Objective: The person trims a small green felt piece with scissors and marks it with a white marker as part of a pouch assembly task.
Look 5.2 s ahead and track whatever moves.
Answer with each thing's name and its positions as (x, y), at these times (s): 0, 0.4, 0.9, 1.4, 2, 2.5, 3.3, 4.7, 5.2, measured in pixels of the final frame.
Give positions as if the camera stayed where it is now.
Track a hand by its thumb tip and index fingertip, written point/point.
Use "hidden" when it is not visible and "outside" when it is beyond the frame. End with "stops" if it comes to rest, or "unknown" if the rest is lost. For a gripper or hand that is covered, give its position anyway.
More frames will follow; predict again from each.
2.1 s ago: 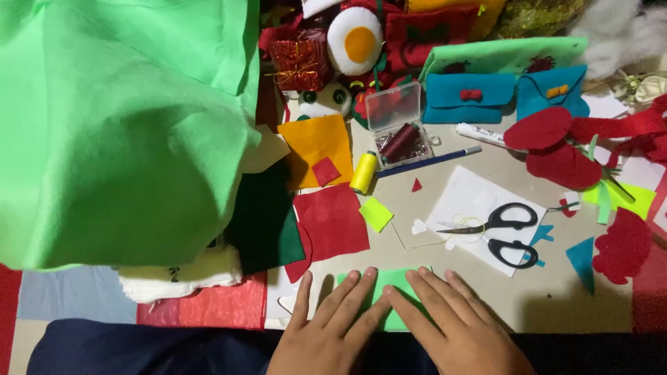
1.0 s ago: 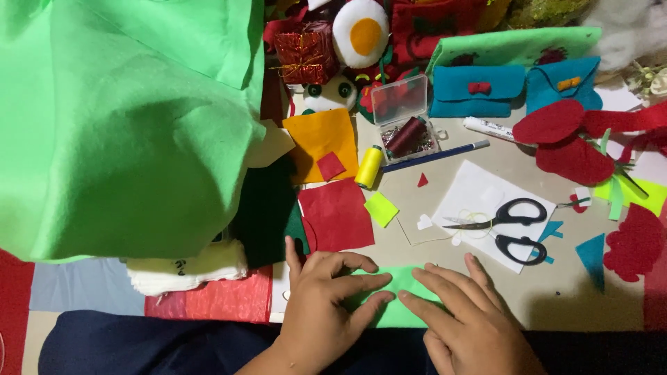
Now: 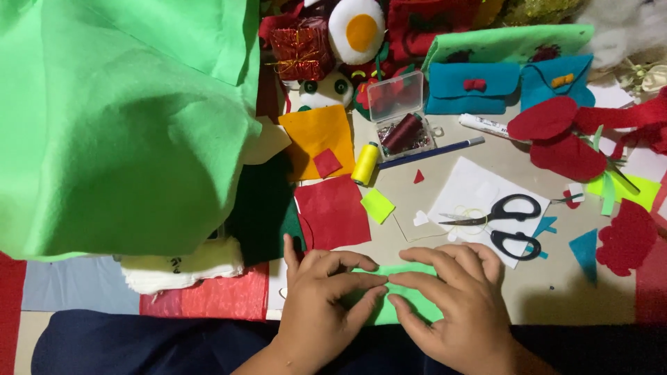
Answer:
small light green felt pouch: (394, 295) (396, 298) (399, 302) (400, 310) (401, 312) (401, 322) (401, 324) (408, 294) (413, 302)
black-handled scissors: (499, 223) (499, 223) (499, 223) (512, 212) (470, 247) (422, 290) (404, 300) hidden (442, 369)
left hand: (380, 297)/(380, 291) (387, 300)/(380, 282) (387, 294)/(380, 286) (388, 298)/(380, 291) (385, 294)/(376, 287) (384, 298)/(379, 288) (382, 299)/(377, 289) (380, 305)/(388, 293) (388, 325)/(398, 315)
right hand: (397, 302)/(396, 283) (402, 299)/(401, 291) (484, 263)/(479, 234) (536, 239)/(538, 191) (502, 280)/(508, 233) (466, 284)/(455, 268) (433, 283)/(427, 270) unknown

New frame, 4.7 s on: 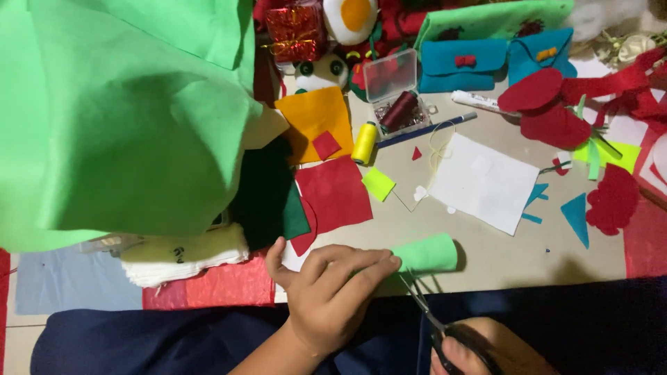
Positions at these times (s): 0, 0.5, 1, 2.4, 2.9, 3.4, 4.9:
small light green felt pouch: (414, 257) (418, 263) (418, 261) (418, 261) (414, 254) (412, 256) (380, 233)
black-handled scissors: hidden (441, 345) (434, 334) hidden hidden (425, 342) (486, 191)
left hand: (387, 270)/(393, 258) (396, 288)/(405, 278) (397, 297)/(406, 288) (394, 309)/(408, 302) (389, 313)/(402, 305) (389, 311)/(400, 306) (345, 243)/(358, 235)

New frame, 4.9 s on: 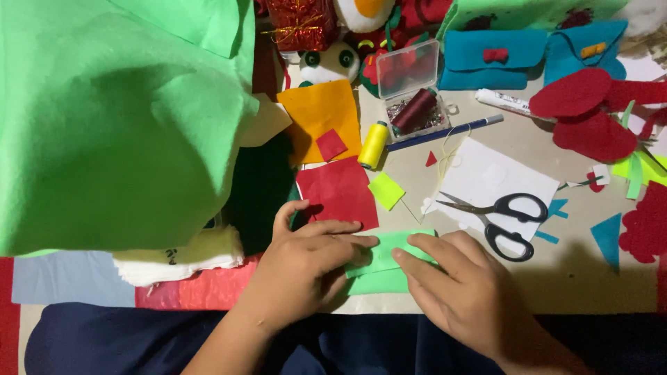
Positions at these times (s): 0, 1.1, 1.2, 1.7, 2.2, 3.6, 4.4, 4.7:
small light green felt pouch: (381, 262) (384, 270) (385, 271) (410, 325) outside outside hidden outside
left hand: (343, 271)/(358, 265) (368, 273)/(380, 251) (372, 262)/(380, 247) (409, 334)/(400, 306) outside unknown
right hand: (415, 283)/(398, 256) (411, 276)/(398, 259) (411, 269)/(398, 253) (420, 314)/(422, 303) outside outside outside outside

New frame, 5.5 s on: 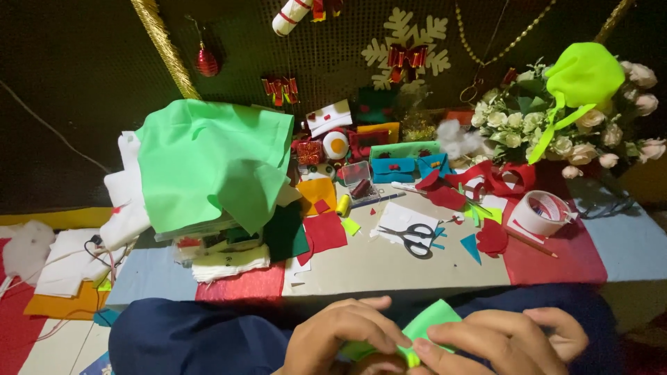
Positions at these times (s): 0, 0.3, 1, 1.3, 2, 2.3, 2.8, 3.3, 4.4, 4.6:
small light green felt pouch: (415, 332) (397, 346) (386, 338) (383, 298) (379, 295) (393, 300) (399, 299) (404, 314) (383, 309) (390, 313)
left hand: (400, 363)/(379, 344) (392, 368)/(389, 328) (379, 323)/(390, 295) (387, 324)/(396, 291) (351, 296)/(370, 251) (368, 303)/(374, 283) (380, 313)/(388, 296) (389, 334)/(398, 323) (389, 331)/(394, 310) (390, 336)/(397, 317)
right hand: (418, 354)/(414, 349) (417, 369)/(431, 358) (427, 343)/(418, 337) (415, 316)/(421, 323) (409, 330)/(445, 275) (405, 329)/(436, 274) (433, 324)/(450, 280) (439, 326)/(435, 291) (417, 331)/(424, 313) (412, 349)/(410, 324)

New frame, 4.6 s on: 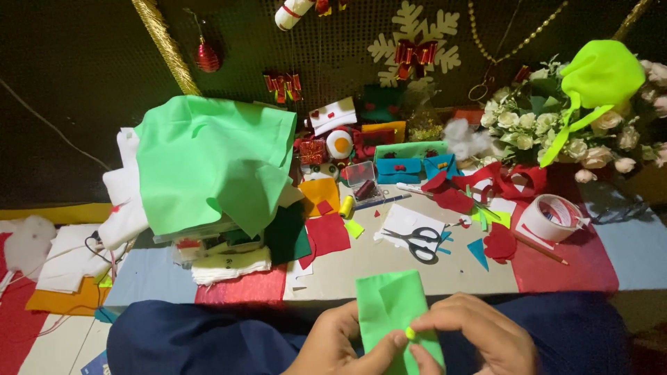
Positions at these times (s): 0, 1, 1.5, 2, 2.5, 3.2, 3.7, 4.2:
small light green felt pouch: (397, 318) (387, 313) (407, 326) (410, 336) (401, 339) (395, 344) (392, 340) (391, 339)
left hand: (397, 343)/(404, 321) (382, 322)/(386, 300) (380, 324)/(386, 311) (390, 338)/(392, 278) (387, 343)/(381, 290) (398, 359)/(386, 299) (393, 362)/(390, 290) (392, 336)/(385, 317)
right hand: (420, 356)/(419, 330) (408, 359)/(432, 302) (445, 353)/(448, 287) (437, 335)/(450, 308) (435, 345)/(423, 330) (424, 364)/(425, 357) (418, 364)/(425, 350) (411, 368)/(421, 338)

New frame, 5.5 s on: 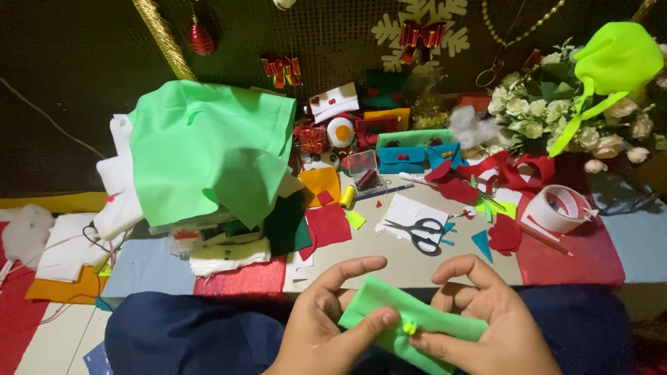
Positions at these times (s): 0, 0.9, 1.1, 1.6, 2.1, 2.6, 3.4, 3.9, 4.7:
small light green felt pouch: (409, 325) (400, 286) (408, 280) (402, 278) (400, 287) (389, 281) (395, 289) (399, 288) (408, 297)
left hand: (389, 322)/(384, 264) (377, 308)/(358, 267) (389, 318)/(375, 284) (403, 317)/(388, 308) (375, 285)/(385, 266) (375, 288)/(366, 268) (390, 309)/(366, 255) (392, 314)/(376, 286) (386, 310)/(364, 263)
right hand: (426, 348)/(436, 283) (443, 319)/(454, 320) (414, 317)/(427, 307) (411, 303)/(414, 279) (412, 311)/(427, 286) (401, 309)/(411, 293) (414, 318)/(415, 309) (416, 306)/(420, 310) (417, 313)/(451, 277)

